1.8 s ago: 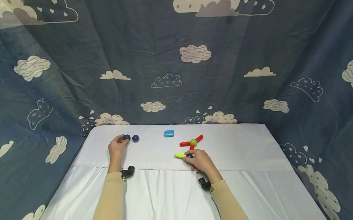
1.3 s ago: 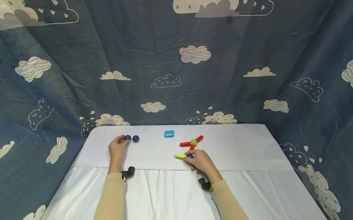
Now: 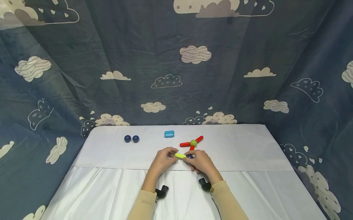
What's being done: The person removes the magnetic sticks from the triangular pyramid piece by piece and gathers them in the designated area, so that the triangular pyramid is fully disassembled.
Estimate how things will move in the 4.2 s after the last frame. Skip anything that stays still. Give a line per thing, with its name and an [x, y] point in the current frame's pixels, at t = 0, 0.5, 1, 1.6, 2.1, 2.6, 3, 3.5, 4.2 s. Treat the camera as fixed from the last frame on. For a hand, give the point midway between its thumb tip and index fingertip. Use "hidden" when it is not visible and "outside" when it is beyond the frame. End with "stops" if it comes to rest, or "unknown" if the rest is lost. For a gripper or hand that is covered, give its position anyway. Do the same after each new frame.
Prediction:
yellow magnetic stick: [180, 156] [180, 156] [180, 156] [180, 157] [180, 159] [179, 155] [173, 142] [169, 138] [169, 139]
red magnetic stick: [199, 139] [199, 139] [199, 139] [205, 143] stops
left hand: [183, 154] [183, 155] [183, 155] [183, 157] [184, 157] [183, 153] [176, 141] [172, 137] [171, 138]

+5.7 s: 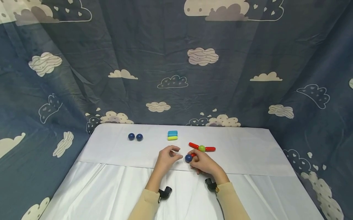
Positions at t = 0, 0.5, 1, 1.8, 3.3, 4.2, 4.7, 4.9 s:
dark blue magnetic ball: [189, 158] [184, 158] [183, 157] [183, 159] [138, 134] [121, 134] [123, 137] [123, 137]
red magnetic stick: [210, 149] [209, 153] [211, 157] stops
left hand: [186, 152] [190, 157] [189, 156] [189, 158] [144, 133] [127, 133] [129, 136] [129, 136]

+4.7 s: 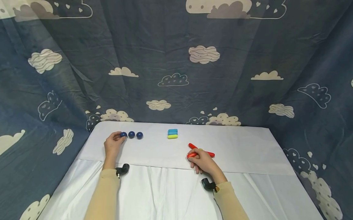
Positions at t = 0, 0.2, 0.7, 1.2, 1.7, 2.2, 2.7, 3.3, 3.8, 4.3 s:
green magnetic ball: hidden hidden hidden hidden [197, 150] [191, 153] [189, 154] [189, 153] [191, 154] [190, 156]
red magnetic stick: [192, 146] [193, 146] [192, 147] [192, 146] [188, 148] [182, 152] [180, 153] [181, 156] [182, 158] [181, 155]
red magnetic stick: [210, 154] [210, 154] [210, 155] [210, 154] [206, 153] [200, 153] [197, 153] [194, 149] [194, 146] [192, 146]
red magnetic stick: [192, 155] [192, 155] [192, 155] [192, 155] [190, 157] [185, 161] [183, 163] [189, 163] [192, 164] [193, 166]
left hand: [129, 134] [129, 135] [129, 135] [134, 127] [171, 139] [183, 149] [183, 151] [185, 154] [187, 158] [185, 154]
right hand: [192, 156] [193, 156] [193, 156] [192, 156] [190, 158] [186, 163] [185, 165] [193, 151] [193, 153] [193, 155]

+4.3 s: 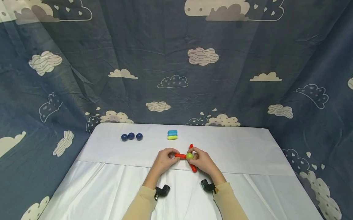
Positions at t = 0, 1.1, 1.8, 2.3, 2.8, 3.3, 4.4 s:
green magnetic ball: [190, 156] [189, 157] [190, 157] [190, 156] [190, 157] [188, 157] [183, 160]
red magnetic stick: [180, 156] [173, 139] stops
red magnetic stick: [191, 147] [192, 148] [192, 147] [192, 147] [191, 148] [189, 149] [177, 154]
left hand: [184, 155] [177, 139] [175, 139] [175, 139] [174, 138] [181, 147] [182, 152]

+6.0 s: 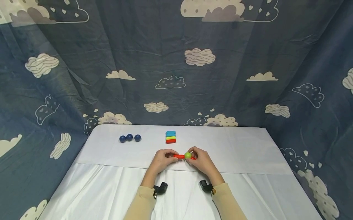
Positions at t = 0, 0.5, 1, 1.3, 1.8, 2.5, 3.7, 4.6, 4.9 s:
green magnetic ball: [188, 156] [187, 156] [188, 156] [187, 156] [188, 156] [188, 156] [184, 155] [179, 153] [179, 153]
red magnetic stick: [179, 156] [177, 152] [172, 145] [171, 141] [171, 144] stops
left hand: [184, 156] [180, 152] [174, 143] [172, 141] [173, 143] [173, 143] [188, 154] [186, 154] [185, 153]

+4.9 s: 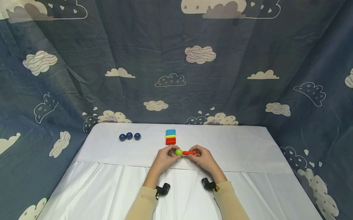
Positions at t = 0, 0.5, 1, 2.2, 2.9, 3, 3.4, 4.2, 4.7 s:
green magnetic ball: [179, 152] [177, 151] [157, 141] [129, 143] stops
red magnetic stick: [189, 153] [190, 152] [189, 152] [189, 152] [189, 152] [189, 152] [189, 153] [184, 155] [179, 152]
left hand: [185, 152] [183, 151] [164, 141] [134, 142] [134, 142] [134, 142] [140, 137] [185, 153] [181, 151]

